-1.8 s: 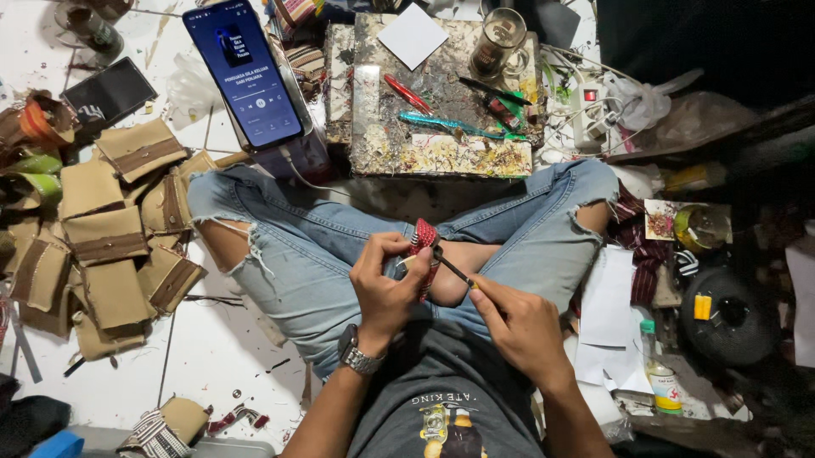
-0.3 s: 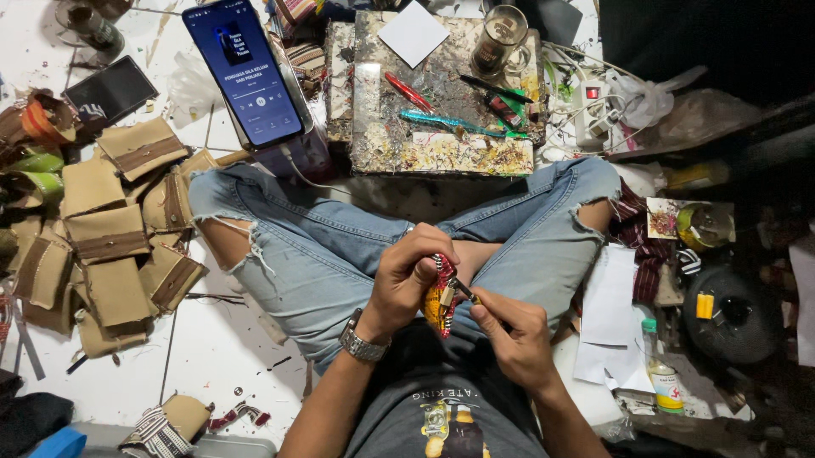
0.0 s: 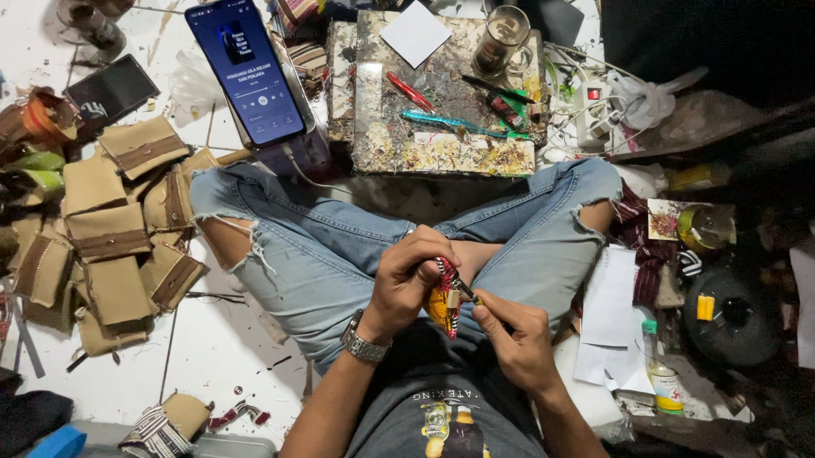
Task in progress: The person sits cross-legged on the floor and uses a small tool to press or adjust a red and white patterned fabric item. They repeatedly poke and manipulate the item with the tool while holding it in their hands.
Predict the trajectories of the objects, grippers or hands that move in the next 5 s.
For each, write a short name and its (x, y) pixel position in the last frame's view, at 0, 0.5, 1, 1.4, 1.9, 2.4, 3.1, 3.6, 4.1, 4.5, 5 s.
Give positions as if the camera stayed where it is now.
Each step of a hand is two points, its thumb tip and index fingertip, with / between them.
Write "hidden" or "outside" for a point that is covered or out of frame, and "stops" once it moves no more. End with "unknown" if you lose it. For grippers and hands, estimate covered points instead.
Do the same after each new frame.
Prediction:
red patterned zipper pouch: (444, 299) (449, 307) (456, 325) (449, 317) (448, 314) (462, 323) (451, 313) (457, 315) (453, 315) stops
scissors with dark red handles: (480, 303) (482, 308) (487, 320) (481, 315) (479, 316) (488, 318) (480, 314) (485, 318) (484, 308) stops
left hand: (434, 268)/(456, 264) (442, 274)/(461, 270) (444, 289)/(472, 290) (439, 280)/(458, 282) (437, 279)/(457, 278) (450, 285)/(474, 290) (438, 275)/(460, 279) (447, 277)/(468, 280) (438, 281)/(467, 289) (432, 273)/(457, 279) (431, 273)/(466, 287)
right hand: (477, 310)/(468, 294) (481, 316)/(470, 308) (480, 321)/(472, 313) (480, 323)/(467, 310) (483, 326)/(468, 320) (485, 319)/(476, 313) (481, 320)/(472, 309) (480, 321)/(471, 315) (483, 307)/(478, 302) (472, 312)/(465, 302) (477, 305)/(473, 303)

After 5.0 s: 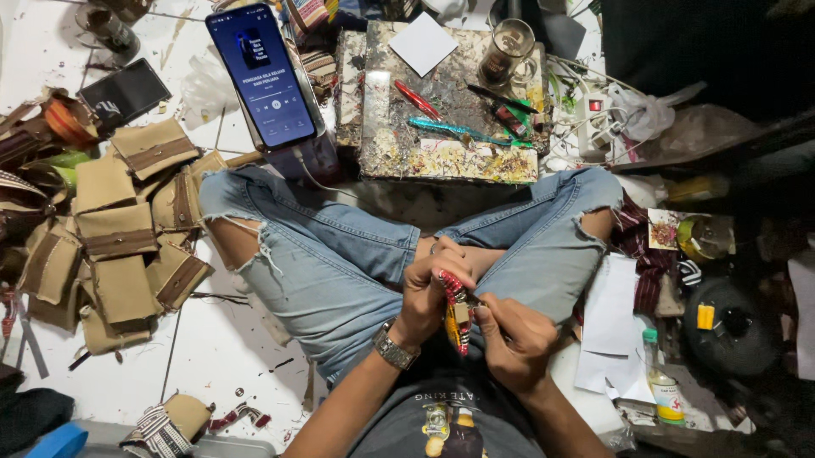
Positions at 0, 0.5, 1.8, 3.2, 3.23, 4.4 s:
red patterned zipper pouch: (456, 314) (448, 303) (447, 307) (451, 306) (451, 306) (443, 297)
left hand: (440, 273)/(473, 288) (427, 263)/(458, 271) (434, 271)/(461, 283) (438, 270)/(463, 272) (439, 271)/(463, 273) (429, 264)/(457, 271)

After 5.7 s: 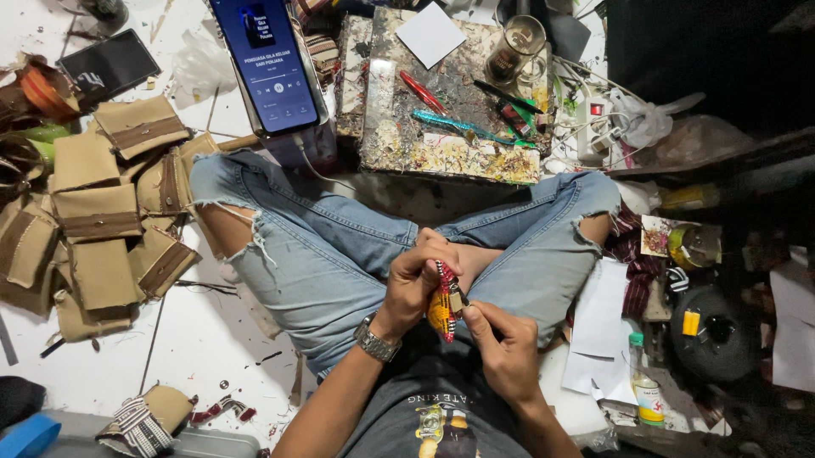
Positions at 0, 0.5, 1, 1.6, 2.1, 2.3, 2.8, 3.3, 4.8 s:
red patterned zipper pouch: (444, 303) (446, 301) (471, 258) (436, 249) (443, 226) (453, 222) (458, 229) (471, 255) (466, 263)
scissors with dark red handles: (469, 308) (469, 303) (489, 293) (523, 272) (493, 282) (496, 290) (503, 311) (511, 333) (511, 333)
left hand: (432, 265)/(458, 273) (436, 264)/(465, 281) (455, 258)/(470, 239) (397, 231)/(419, 215) (412, 229)/(414, 200) (438, 243)/(430, 205) (450, 246)/(443, 212) (465, 265)/(476, 242) (468, 251)/(459, 258)
right hand: (469, 311)/(460, 310) (469, 307)/(461, 296) (481, 291)/(485, 293) (521, 284)/(521, 272) (470, 285)/(474, 276) (440, 279)/(455, 256) (453, 267)/(454, 261) (503, 225)/(506, 220) (478, 271)/(486, 247)

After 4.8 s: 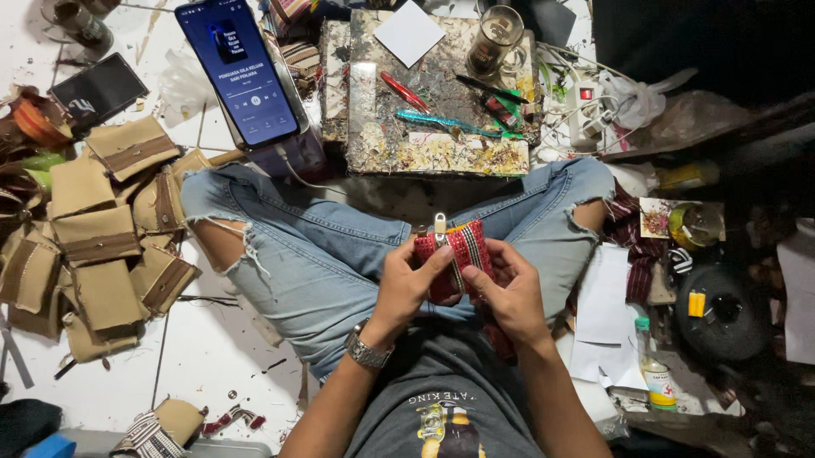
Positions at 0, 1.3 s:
red patterned zipper pouch: (453, 261) (460, 240)
left hand: (453, 248)/(445, 256) (442, 245)/(437, 224)
right hand: (467, 268)/(474, 243) (490, 246)/(493, 234)

